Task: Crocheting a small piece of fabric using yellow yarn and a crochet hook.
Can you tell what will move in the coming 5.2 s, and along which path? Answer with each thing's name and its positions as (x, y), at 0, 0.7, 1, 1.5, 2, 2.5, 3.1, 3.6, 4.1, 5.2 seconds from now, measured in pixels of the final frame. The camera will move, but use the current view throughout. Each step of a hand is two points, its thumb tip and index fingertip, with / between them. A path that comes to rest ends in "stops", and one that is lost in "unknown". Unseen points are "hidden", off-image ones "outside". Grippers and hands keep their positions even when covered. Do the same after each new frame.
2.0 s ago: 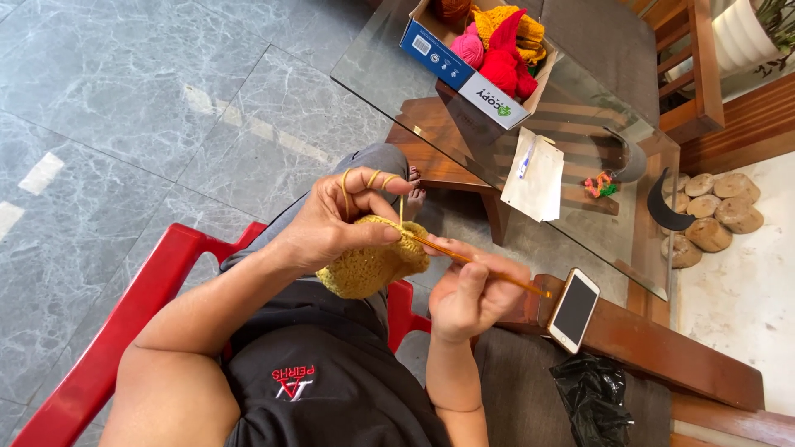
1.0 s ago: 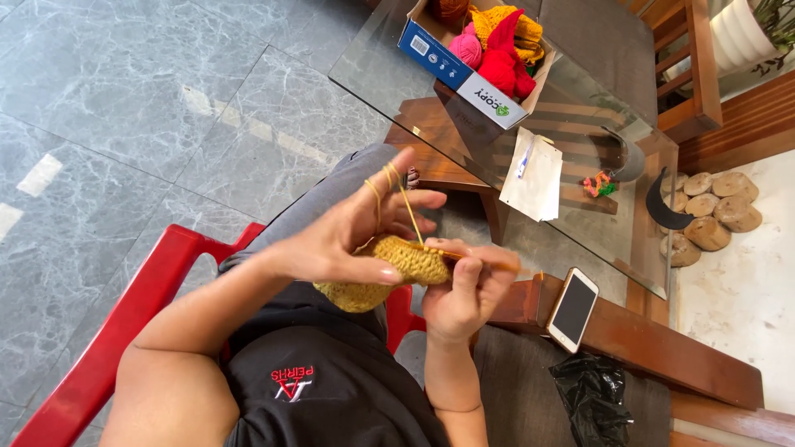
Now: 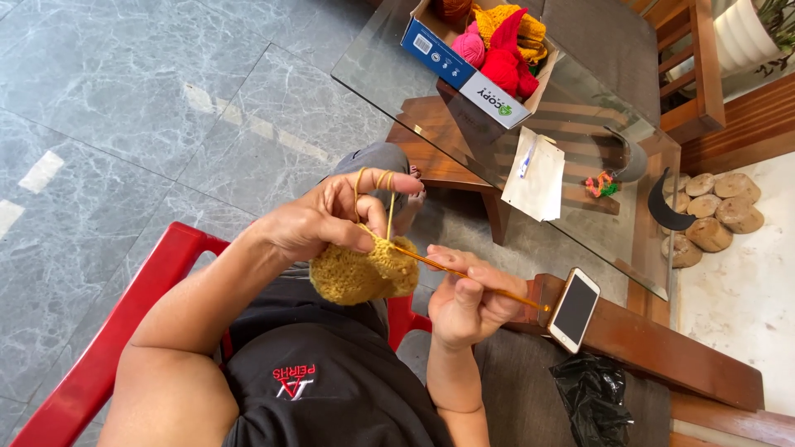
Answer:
yellow crocheted fabric piece: (363, 271) (378, 266) (361, 270) (360, 276) (362, 270) (351, 262) (366, 266) (362, 280) (371, 277) (369, 278)
orange crochet hook: (467, 276) (449, 242) (466, 244) (471, 238) (473, 268) (452, 269) (466, 236) (459, 257) (428, 245) (461, 264)
left hand: (374, 250)/(418, 181) (411, 247)/(420, 172) (393, 240)/(410, 176) (400, 250)/(416, 172) (398, 237)/(407, 178) (388, 225)/(391, 170) (406, 234)/(412, 210) (414, 262)/(431, 182) (421, 235)/(412, 163) (417, 247)/(381, 126)
right hand: (471, 285)/(472, 277) (459, 255)/(452, 258) (485, 248)/(478, 244) (488, 240)/(481, 239) (471, 247)/(454, 254) (454, 271)/(455, 268) (471, 238)/(468, 235) (462, 256)/(468, 254) (418, 245)/(429, 248) (462, 267)/(467, 264)

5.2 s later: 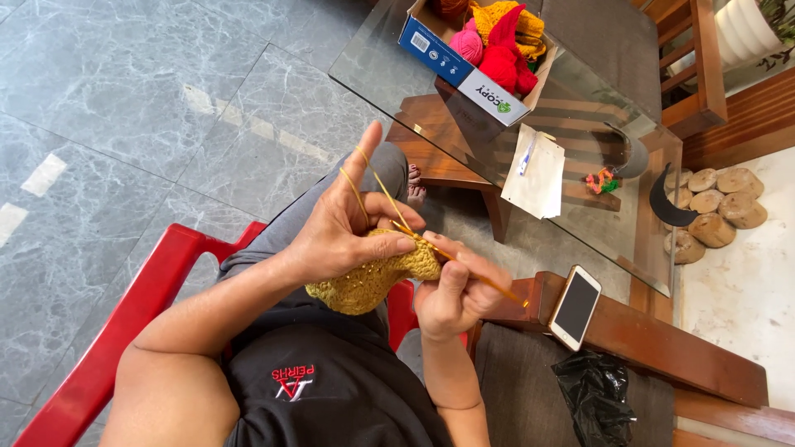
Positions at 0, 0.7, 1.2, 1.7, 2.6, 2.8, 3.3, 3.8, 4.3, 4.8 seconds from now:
yellow crocheted fabric piece: (366, 278) (356, 274) (348, 290) (349, 285) (368, 266) (367, 270) (358, 275) (354, 275) (353, 277) (348, 274)
orange crochet hook: (458, 263) (454, 267) (473, 279) (430, 242) (438, 246) (444, 231) (452, 231) (451, 234) (461, 246) (402, 259)
left hand: (414, 247)/(376, 126) (393, 247)/(375, 128) (386, 281)/(414, 166) (409, 258)/(401, 151) (401, 241)/(403, 162) (409, 250)/(404, 153) (395, 260)/(399, 146) (386, 255)/(400, 151) (379, 253)/(400, 163) (391, 246)/(393, 161)
right hand: (459, 267)/(465, 263) (453, 271)/(456, 268) (484, 286)/(479, 279) (438, 246)/(439, 244) (432, 253)/(448, 258) (467, 244)/(476, 255) (474, 227)/(474, 226) (471, 230)/(472, 230) (472, 243)/(475, 242) (388, 257)/(398, 269)

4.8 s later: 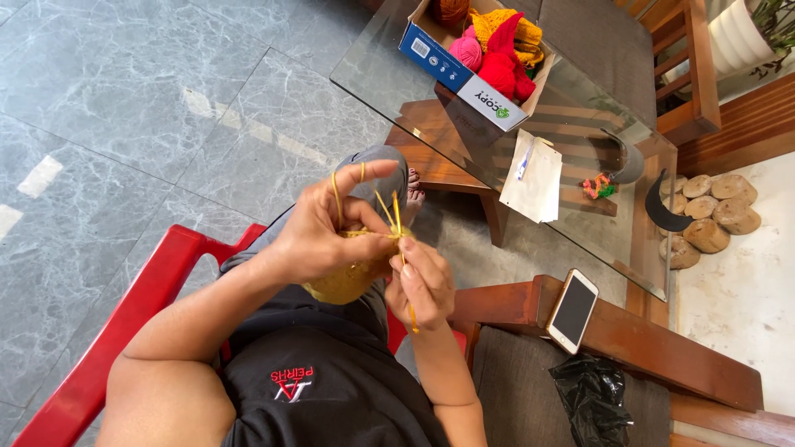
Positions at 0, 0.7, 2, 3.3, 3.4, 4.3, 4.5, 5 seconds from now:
yellow crocheted fabric piece: (350, 276) (361, 276) (359, 269) (362, 279) (362, 283) (366, 276) (369, 285) (363, 280)
orange crochet hook: (404, 261) (437, 253) (468, 261) (453, 250) (440, 249) (458, 243) stops
left hand: (393, 247)/(396, 164) (404, 255)/(414, 189) (395, 241)/(397, 145) (409, 263)/(412, 168) (416, 265)/(412, 166) (395, 250)/(416, 188) (403, 280)/(421, 188) (396, 262)/(416, 203)
right hand: (390, 259)/(400, 271) (442, 258)/(456, 260) (478, 267)/(481, 266) (463, 259)/(465, 256) (443, 254)/(451, 252) (487, 241)/(479, 240) stops

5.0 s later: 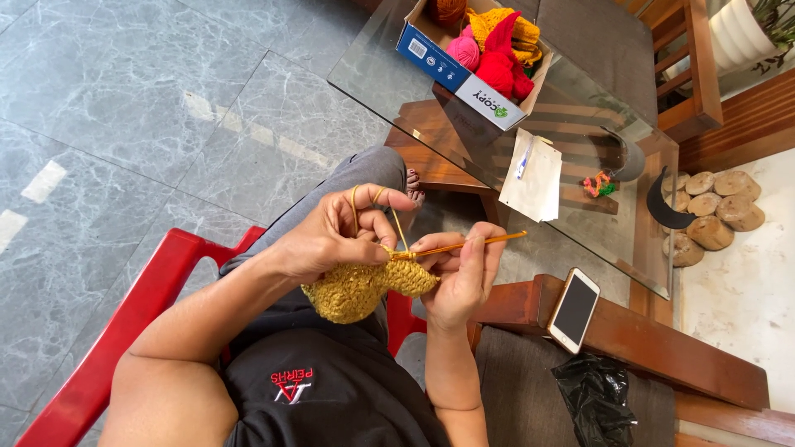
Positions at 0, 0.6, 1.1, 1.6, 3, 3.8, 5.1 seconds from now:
orange crochet hook: (458, 246) (412, 251) (460, 253) (457, 248) (466, 270) (452, 278) (441, 245)
left hand: (392, 263)/(412, 203) (400, 235)/(403, 171) (388, 247)/(392, 214) (375, 214)/(368, 214) (388, 242)/(393, 151) (379, 251)/(405, 175) (399, 246)/(412, 184)
right hand: (484, 240)/(477, 240) (401, 255)/(414, 260) (474, 256)/(479, 255) (471, 244)/(475, 243) (478, 273)/(484, 268) (459, 293)/(463, 285) (456, 262)/(459, 268)

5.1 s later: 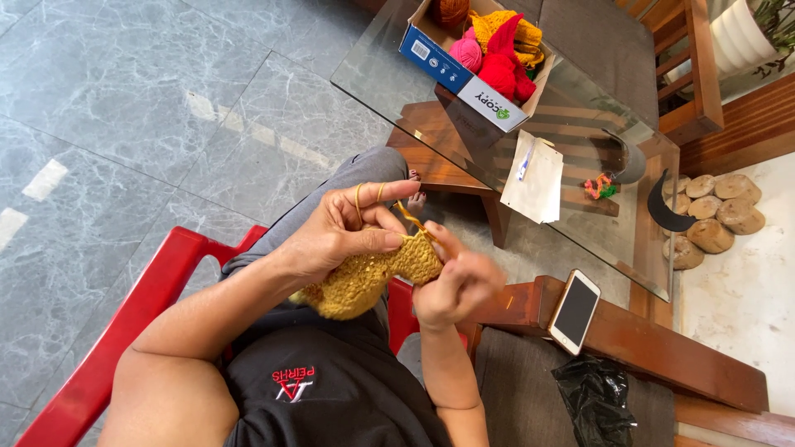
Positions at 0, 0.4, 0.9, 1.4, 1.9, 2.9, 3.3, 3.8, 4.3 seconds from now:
yellow crocheted fabric piece: (364, 273) (361, 275) (374, 266) (364, 268) (361, 272) (382, 275) (368, 266) (371, 266) (361, 280)
orange crochet hook: (445, 246) (457, 239) (462, 256) (427, 255) (449, 247) (438, 260) (442, 254) (441, 249) (444, 271)
left hand: (402, 246)/(416, 185) (395, 239)/(413, 191) (393, 231)/(404, 187) (402, 241)/(411, 195) (403, 257)/(403, 229) (419, 246)/(400, 158) (404, 249)/(408, 161) (410, 250)/(408, 167) (384, 251)/(414, 183)
right hand: (460, 263)/(463, 269) (490, 242)/(481, 238) (487, 264)/(479, 268) (428, 267)/(421, 266) (466, 251)/(460, 248) (446, 273)/(454, 277) (445, 260)/(446, 257) (445, 254)/(440, 250) (445, 281)/(448, 275)

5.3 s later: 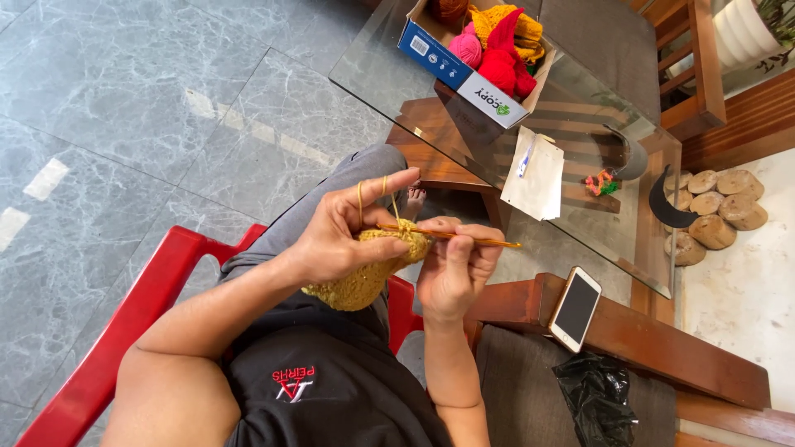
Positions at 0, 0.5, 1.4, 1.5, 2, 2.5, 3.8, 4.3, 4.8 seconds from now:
yellow crocheted fabric piece: (360, 273) (354, 286) (374, 268) (374, 269) (379, 270) (380, 267) (372, 257) (373, 265) (375, 267)
orange crochet hook: (450, 236) (462, 252) (459, 234) (459, 232) (434, 250) (465, 241) (414, 246) (464, 248) (466, 237)
left hand: (407, 252)/(412, 172) (374, 260)/(418, 203) (375, 203)/(375, 203) (373, 210)/(369, 233) (415, 246)/(407, 159) (405, 233)/(414, 176) (399, 218)/(399, 173) (398, 224)/(402, 200) (384, 204)/(366, 222)
right hand: (464, 238)/(460, 235) (481, 256)/(478, 250) (480, 231)/(473, 232) (479, 229)/(473, 230) (435, 252)/(422, 258) (482, 245)/(480, 248) (405, 253)/(415, 259) (476, 252)/(477, 252) (483, 235)/(485, 229)

